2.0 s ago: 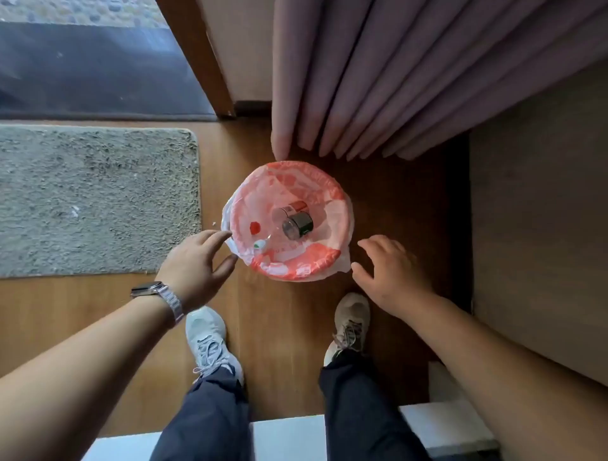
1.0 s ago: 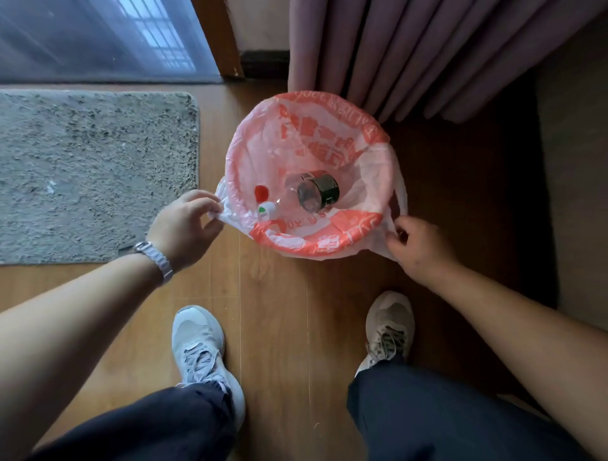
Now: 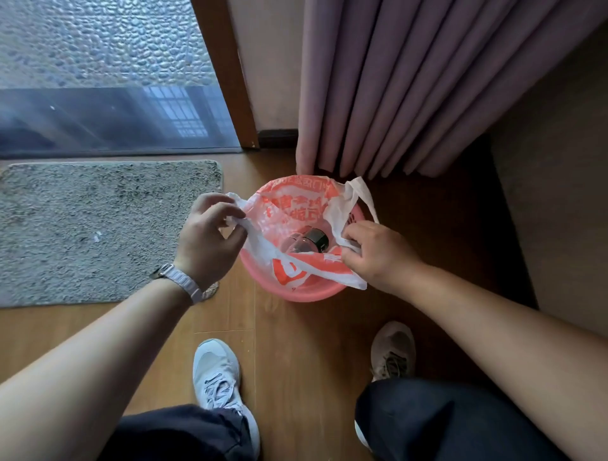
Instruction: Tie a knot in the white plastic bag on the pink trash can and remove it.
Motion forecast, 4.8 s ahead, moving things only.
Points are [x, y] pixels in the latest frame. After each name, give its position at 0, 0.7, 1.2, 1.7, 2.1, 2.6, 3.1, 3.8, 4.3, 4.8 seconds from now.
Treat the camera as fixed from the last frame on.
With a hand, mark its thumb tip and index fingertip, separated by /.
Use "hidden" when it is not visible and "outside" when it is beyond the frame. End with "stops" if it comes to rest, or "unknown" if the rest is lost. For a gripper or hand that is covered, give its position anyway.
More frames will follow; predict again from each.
white plastic bag with red print: [300, 231] [311, 236] [313, 237] [321, 231] [331, 235] [332, 241] [318, 225] [325, 238] [323, 240] [317, 235]
left hand: [241, 223]/[243, 216] [253, 207]/[246, 223] [263, 188]/[262, 196] [286, 171]/[288, 175] [290, 178]/[296, 182] [300, 180]/[301, 180] [276, 164]/[294, 161] [310, 175]/[317, 173] [306, 179]/[309, 185] [287, 173]/[289, 179]
right hand: [342, 245]/[348, 247] [351, 199]/[368, 192] [352, 188]/[357, 199] [351, 183]/[357, 191] [353, 168]/[355, 177] [348, 174]/[355, 185] [320, 158]/[318, 175] [311, 180]/[296, 183] [310, 175]/[302, 194] [320, 156]/[321, 178]

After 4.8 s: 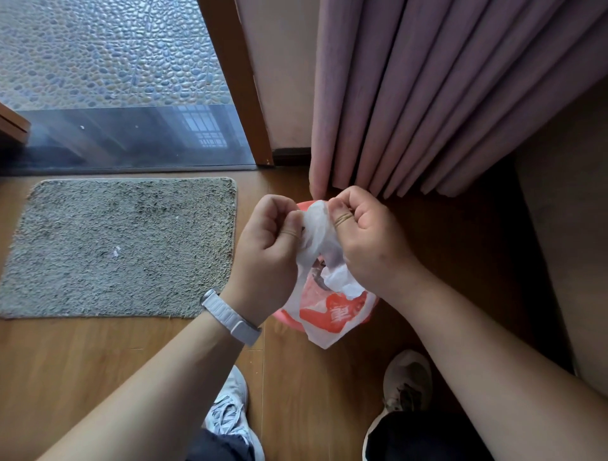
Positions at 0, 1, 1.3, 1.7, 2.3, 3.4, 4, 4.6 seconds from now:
white plastic bag with red print: [325, 280] [339, 279] [325, 277] [320, 284] [328, 286] [320, 283] [322, 278] [325, 282]
left hand: [296, 213]/[298, 221] [333, 234]/[320, 218] [317, 227]/[304, 220] [312, 229]/[304, 217] [315, 230]/[305, 225] [312, 229]/[303, 229] [304, 225]/[317, 209] [317, 227]/[315, 206]
right hand: [330, 196]/[330, 220] [350, 189]/[358, 186] [333, 218]/[333, 183] [314, 248]/[305, 196] [315, 235]/[310, 235] [326, 228]/[320, 217] [323, 219]/[320, 222] [323, 225]/[315, 228]

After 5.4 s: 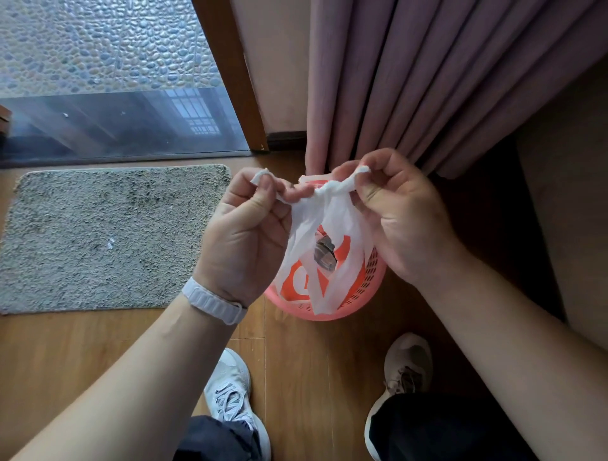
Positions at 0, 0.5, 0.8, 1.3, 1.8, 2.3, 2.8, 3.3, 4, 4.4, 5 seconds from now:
white plastic bag with red print: [323, 252] [316, 256] [314, 249] [311, 253] [313, 260] [319, 261] [315, 262] [314, 262] [318, 259] stops
left hand: [278, 185]/[283, 192] [263, 208]/[257, 221] [228, 203]/[229, 214] [271, 189]/[274, 185] [302, 189]/[294, 203] [307, 201]/[313, 194] [309, 204]/[309, 187] [305, 207]/[313, 193] [315, 216]/[315, 218] [316, 220]/[299, 223] [301, 212]/[282, 202]
right hand: [354, 175]/[348, 172] [359, 197]/[357, 205] [388, 193]/[386, 201] [333, 199]/[334, 202] [313, 205]/[306, 209] [321, 196]/[320, 199] [306, 210]/[301, 208] [312, 205]/[310, 211] [317, 200]/[315, 201] [318, 202]/[319, 210] [328, 201]/[326, 206]

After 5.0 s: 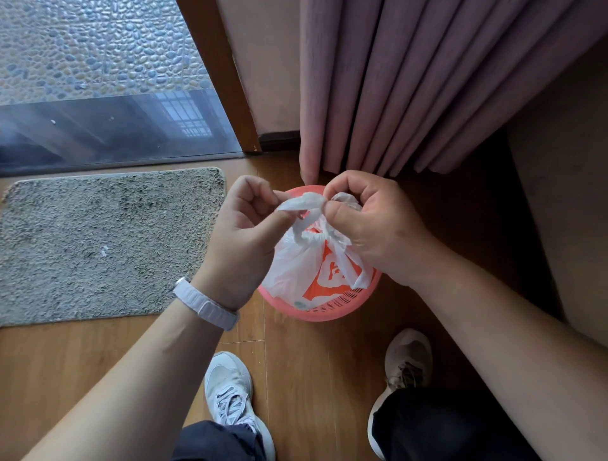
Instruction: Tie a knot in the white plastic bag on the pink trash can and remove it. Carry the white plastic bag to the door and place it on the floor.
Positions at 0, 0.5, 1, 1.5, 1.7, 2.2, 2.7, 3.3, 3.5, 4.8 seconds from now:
white plastic bag with red print: [314, 258] [310, 263] [311, 261] [324, 267] [326, 267] [311, 246] [303, 155] hidden hidden hidden
left hand: [295, 213]/[276, 204] [296, 222]/[287, 239] [290, 188]/[275, 215] [329, 222]/[332, 224] [333, 232]/[324, 226] [303, 181]/[293, 194] outside unknown
right hand: [322, 201]/[320, 206] [308, 212]/[307, 220] [315, 209]/[310, 215] [315, 203]/[315, 204] [322, 199]/[321, 199] [305, 235]/[301, 205] [328, 158]/[323, 147] unknown

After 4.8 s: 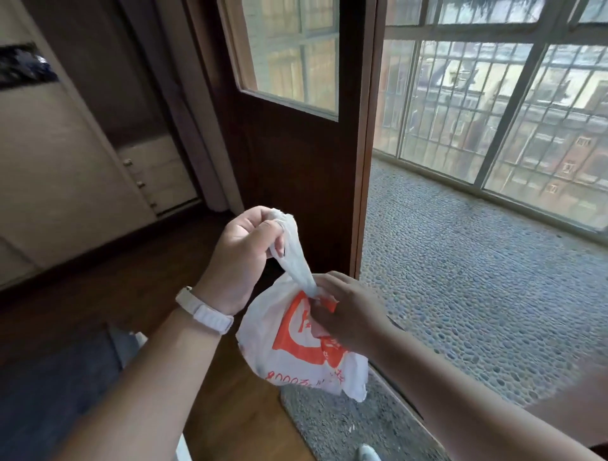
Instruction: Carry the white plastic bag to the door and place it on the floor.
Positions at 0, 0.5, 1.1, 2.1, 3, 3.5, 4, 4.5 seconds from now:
white plastic bag with red print: [299, 331] [253, 224] [124, 198] [82, 148] outside outside outside outside
left hand: [278, 232]/[280, 245] [210, 167]/[213, 179] [83, 151]/[89, 156] [42, 117]/[44, 120] outside outside outside outside
right hand: [310, 299]/[302, 278] [254, 217]/[245, 205] [139, 190]/[135, 184] [87, 148]/[79, 144] [0, 149]/outside outside outside outside

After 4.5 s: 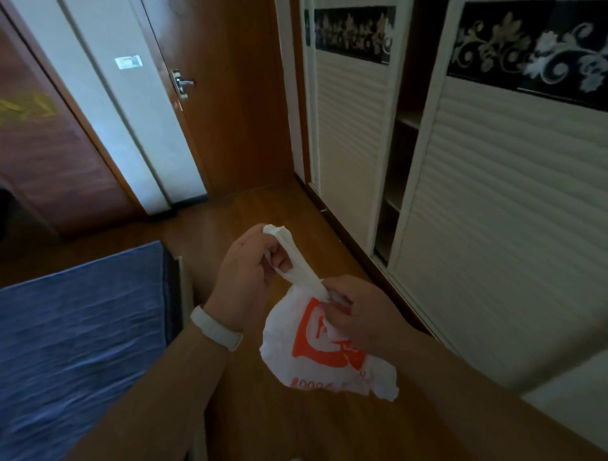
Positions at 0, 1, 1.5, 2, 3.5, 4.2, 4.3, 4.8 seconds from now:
white plastic bag with red print: [318, 339] [240, 180] [202, 156] [154, 145] [173, 115] [152, 111] [154, 113] [161, 131]
left hand: [273, 238]/[277, 249] [212, 132]/[218, 139] [178, 121]/[183, 124] [138, 115]/[143, 118] [158, 97]/[161, 100] [141, 98]/[142, 98] [141, 100]/[142, 101] [150, 120]/[153, 124]
right hand: [317, 301]/[317, 284] [242, 172]/[243, 171] [204, 152]/[205, 150] [163, 145]/[165, 144] [175, 114]/[176, 114] [157, 111]/[159, 114] [158, 114]/[159, 116] [166, 135]/[166, 134]

